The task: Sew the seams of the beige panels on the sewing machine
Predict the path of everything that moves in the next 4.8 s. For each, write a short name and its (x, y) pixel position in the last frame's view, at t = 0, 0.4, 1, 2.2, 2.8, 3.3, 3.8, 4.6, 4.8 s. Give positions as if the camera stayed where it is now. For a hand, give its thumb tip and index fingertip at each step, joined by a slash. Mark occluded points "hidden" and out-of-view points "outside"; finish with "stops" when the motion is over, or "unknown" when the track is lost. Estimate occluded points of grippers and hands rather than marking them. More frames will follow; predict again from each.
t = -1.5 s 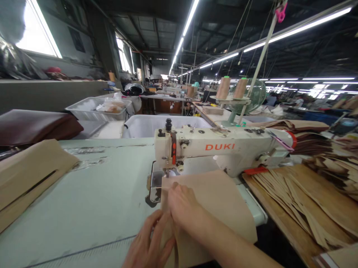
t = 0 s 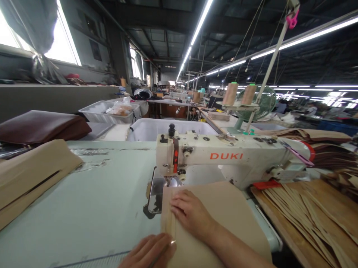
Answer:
plain beige panel: (213, 227) (214, 219) (203, 211) (220, 226) (220, 226) (221, 224) (217, 230) stops
beige panel with slit: (32, 179) (32, 179) (32, 179) hidden (137, 233) (140, 224) (132, 234) (129, 242) (130, 238)
beige zipper strip: (169, 227) (168, 222) (166, 226) (168, 237) hidden hidden hidden hidden hidden
right hand: (172, 208)/(167, 204) (171, 212)/(165, 200) (171, 213)/(163, 199) (171, 213)/(164, 199) (171, 219)/(166, 197) (174, 219)/(164, 204) (172, 217)/(164, 202) (172, 217)/(164, 201) (179, 200)/(171, 197)

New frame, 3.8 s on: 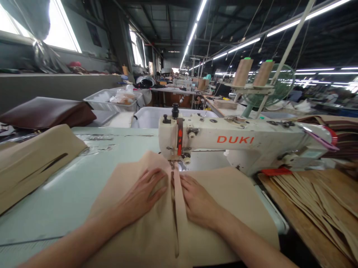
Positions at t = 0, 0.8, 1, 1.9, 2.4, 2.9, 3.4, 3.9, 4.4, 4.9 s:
plain beige panel: (221, 212) (221, 212) (220, 210) (216, 191) (223, 194) (225, 202) (222, 214) (223, 215) stops
beige panel with slit: (137, 212) (134, 220) (135, 216) (140, 190) (143, 190) (138, 220) (115, 266) (114, 249) (114, 246) (114, 250)
beige zipper strip: hidden hidden hidden (174, 203) (177, 203) (181, 219) (167, 226) (171, 219) (175, 223) (175, 229)
left hand: (164, 191)/(167, 177) (162, 194)/(172, 181) (164, 196)/(172, 181) (167, 195)/(172, 173) (169, 193)/(174, 173) unknown
right hand: (176, 199)/(167, 185) (175, 199)/(168, 184) (182, 183)/(174, 180) (178, 183)/(171, 172) (179, 181)/(172, 172) outside (190, 258)/(175, 239) (173, 257)/(165, 250) (179, 255)/(175, 256) (180, 261)/(176, 260)

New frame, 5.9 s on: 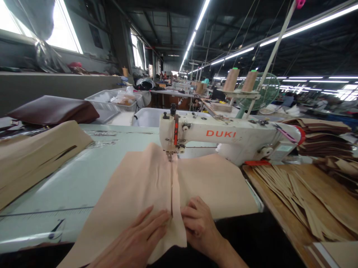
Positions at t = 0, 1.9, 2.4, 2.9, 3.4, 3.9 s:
plain beige panel: (210, 186) (204, 163) (205, 164) (207, 164) (203, 158) (202, 154)
beige panel with slit: (140, 201) (147, 166) (145, 171) (145, 170) (145, 160) (145, 156)
beige zipper strip: (172, 194) (171, 170) (171, 172) (171, 168) (171, 162) hidden
right hand: (177, 222)/(182, 229) (175, 170)/(167, 167) (174, 161)/(173, 162) (176, 162)/(173, 162) (180, 168)/(169, 160) (181, 167)/(171, 163)

